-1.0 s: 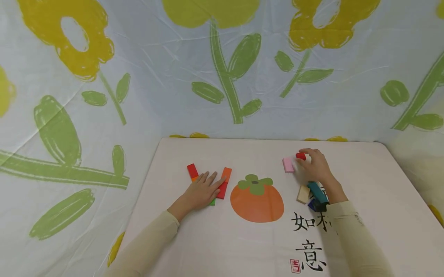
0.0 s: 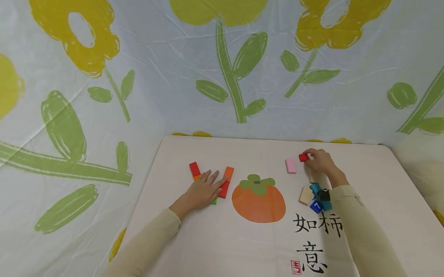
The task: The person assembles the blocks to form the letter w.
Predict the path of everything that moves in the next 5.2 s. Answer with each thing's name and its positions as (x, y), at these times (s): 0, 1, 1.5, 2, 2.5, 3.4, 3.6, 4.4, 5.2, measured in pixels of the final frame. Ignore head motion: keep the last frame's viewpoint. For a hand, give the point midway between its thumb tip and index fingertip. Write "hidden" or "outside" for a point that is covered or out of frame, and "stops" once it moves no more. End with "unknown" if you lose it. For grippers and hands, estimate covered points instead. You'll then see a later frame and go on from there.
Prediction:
small red cube: (303, 158) (282, 156) (260, 158) (242, 162) (239, 164) stops
right hand: (307, 158) (286, 157) (263, 160) (245, 163) (241, 166) (240, 167) (240, 167) (242, 165) (284, 164)

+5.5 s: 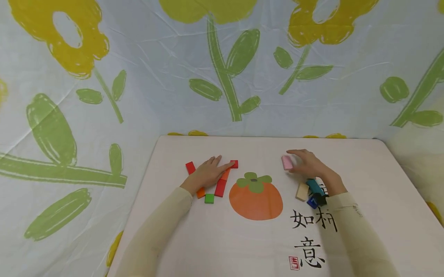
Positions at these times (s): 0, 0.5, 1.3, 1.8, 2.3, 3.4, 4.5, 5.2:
pink rectangular block: (287, 162) (288, 162) (287, 162) (272, 160) (253, 164) (243, 173) stops
right hand: (290, 162) (291, 164) (290, 164) (276, 161) (258, 166) (247, 174) stops

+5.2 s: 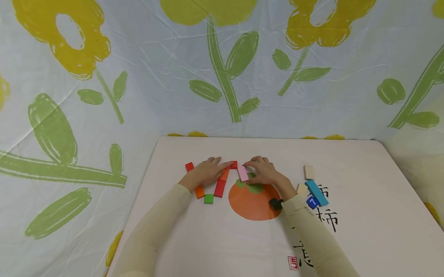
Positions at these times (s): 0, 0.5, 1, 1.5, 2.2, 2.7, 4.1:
plain wooden rectangular block: (302, 189) (302, 190) (301, 190) (301, 191) (300, 192) (288, 190) (250, 189)
left hand: (229, 169) (238, 183) (243, 187) unknown
right hand: (246, 175) (259, 175) (291, 185) (305, 192) (305, 194) (292, 192) (252, 189)

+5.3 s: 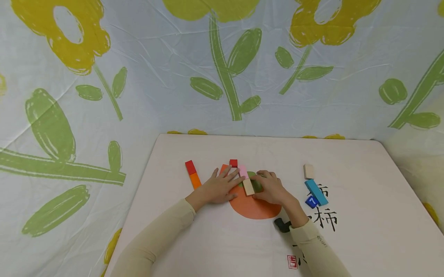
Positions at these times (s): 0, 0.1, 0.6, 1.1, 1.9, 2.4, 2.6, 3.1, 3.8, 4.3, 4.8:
dark blue cube with number 7: (312, 202) (312, 202) (312, 202) (312, 202) (312, 202) (312, 202) (312, 202) (313, 203) (310, 203) (301, 197) (285, 198)
right hand: (253, 188) (252, 188) (252, 188) (252, 188) (254, 187) (280, 192) (295, 196) (314, 202) (311, 204) (305, 199) (288, 200)

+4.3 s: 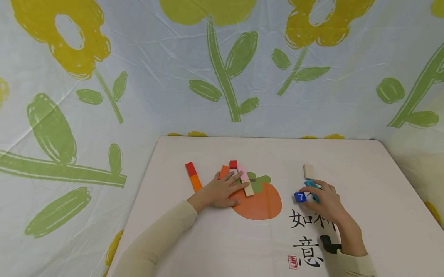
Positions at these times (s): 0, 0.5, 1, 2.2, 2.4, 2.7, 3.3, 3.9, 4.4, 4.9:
dark blue cube with number 7: (300, 197) (284, 198) (267, 198) (259, 200) stops
right hand: (304, 199) (288, 200) (270, 199) (261, 202) (261, 202) (261, 202) (262, 201) (285, 193) (316, 192) (316, 196)

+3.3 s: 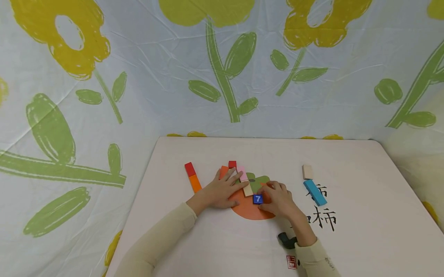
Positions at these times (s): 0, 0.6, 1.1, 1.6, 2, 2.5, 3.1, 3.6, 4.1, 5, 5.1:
long light blue block: (315, 192) (315, 192) (314, 191) (314, 193) (314, 193) (314, 192) (312, 190) (294, 184) (273, 184) (268, 184) (268, 185)
left hand: (245, 194) (257, 210) stops
right hand: (260, 201) (283, 193) (315, 191) (315, 195) (315, 195) (316, 194) (314, 192) (296, 187) (276, 186) unknown

